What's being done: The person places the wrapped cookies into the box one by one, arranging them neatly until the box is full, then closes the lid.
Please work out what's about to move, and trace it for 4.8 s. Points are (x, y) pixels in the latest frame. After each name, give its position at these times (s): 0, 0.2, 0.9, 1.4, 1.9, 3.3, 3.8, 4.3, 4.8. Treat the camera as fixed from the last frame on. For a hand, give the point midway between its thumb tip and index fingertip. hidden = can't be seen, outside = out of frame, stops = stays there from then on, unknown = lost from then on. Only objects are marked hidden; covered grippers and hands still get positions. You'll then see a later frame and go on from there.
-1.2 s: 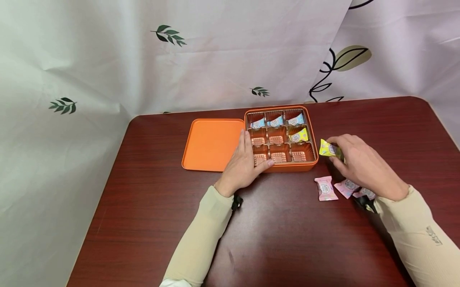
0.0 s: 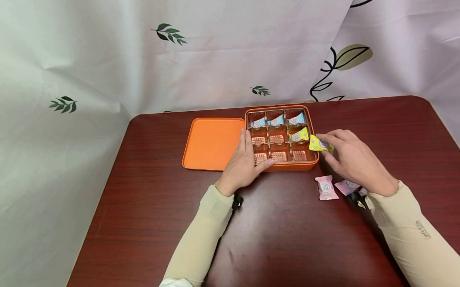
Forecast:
yellow wrapped cookie: (321, 144) (318, 144) (310, 138) (305, 138) (298, 137) (285, 135) (281, 134) (279, 134) (277, 134)
right hand: (321, 144) (319, 143) (311, 139) (305, 136) (300, 137) (286, 134) (282, 132) stops

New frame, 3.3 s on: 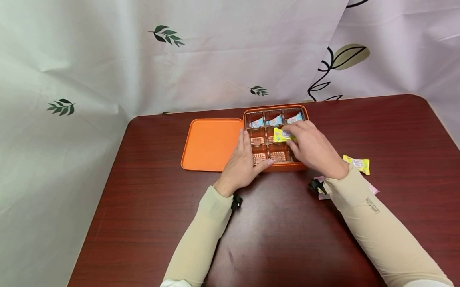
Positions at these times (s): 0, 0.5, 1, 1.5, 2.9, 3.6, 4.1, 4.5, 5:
yellow wrapped cookie: (283, 136) (279, 135) stops
right hand: (284, 134) (280, 132) (279, 131) (278, 132) (276, 137) (274, 136) (286, 135) (304, 137) (321, 141)

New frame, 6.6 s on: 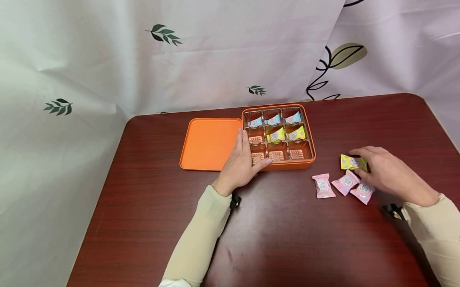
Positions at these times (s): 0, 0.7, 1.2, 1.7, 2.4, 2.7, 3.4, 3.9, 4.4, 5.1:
yellow wrapped cookie: (354, 163) (352, 161) (353, 160) (349, 155) (340, 150) (334, 148) (323, 142) (311, 140) (299, 139) (284, 137)
right hand: (355, 163) (355, 164) (357, 163) (353, 158) (344, 152) (337, 150) (325, 144) (313, 141) (302, 140) (285, 138)

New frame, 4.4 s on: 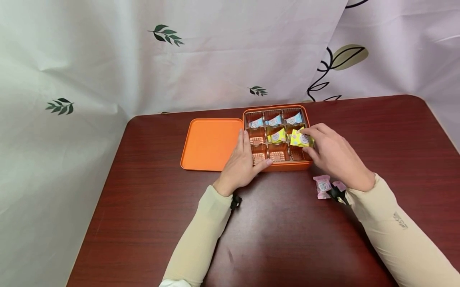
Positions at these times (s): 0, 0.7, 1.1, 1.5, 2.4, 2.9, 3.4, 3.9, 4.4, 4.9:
yellow wrapped cookie: (301, 140) (286, 138) (280, 137) (275, 136) (266, 135) (261, 135) (257, 134) stops
right hand: (303, 141) (286, 138) (279, 137) (273, 136) (265, 135) (259, 134) (255, 133) stops

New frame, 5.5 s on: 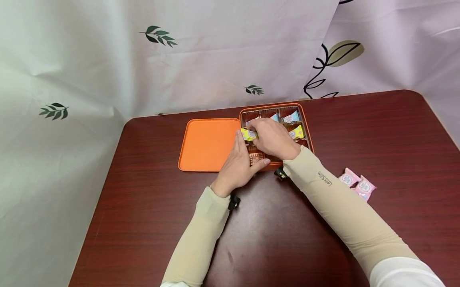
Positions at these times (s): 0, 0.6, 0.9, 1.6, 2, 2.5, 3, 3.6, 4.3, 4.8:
right hand: (247, 134) (246, 138) (247, 137) (251, 135) (259, 134) (274, 137) (287, 141) (303, 148) (316, 162) (319, 177)

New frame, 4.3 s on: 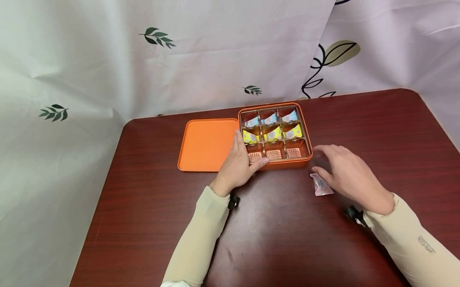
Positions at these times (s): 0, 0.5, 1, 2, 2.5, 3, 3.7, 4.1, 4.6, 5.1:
pink wrapped cookie: (321, 184) (321, 184) (320, 182) (319, 181) (322, 172) (322, 165) (319, 157) (313, 153) (306, 152) (300, 150)
right hand: (314, 161) (317, 175) (318, 182) (317, 182) (321, 174) (322, 167) (318, 157) (312, 153) (304, 151) (298, 150)

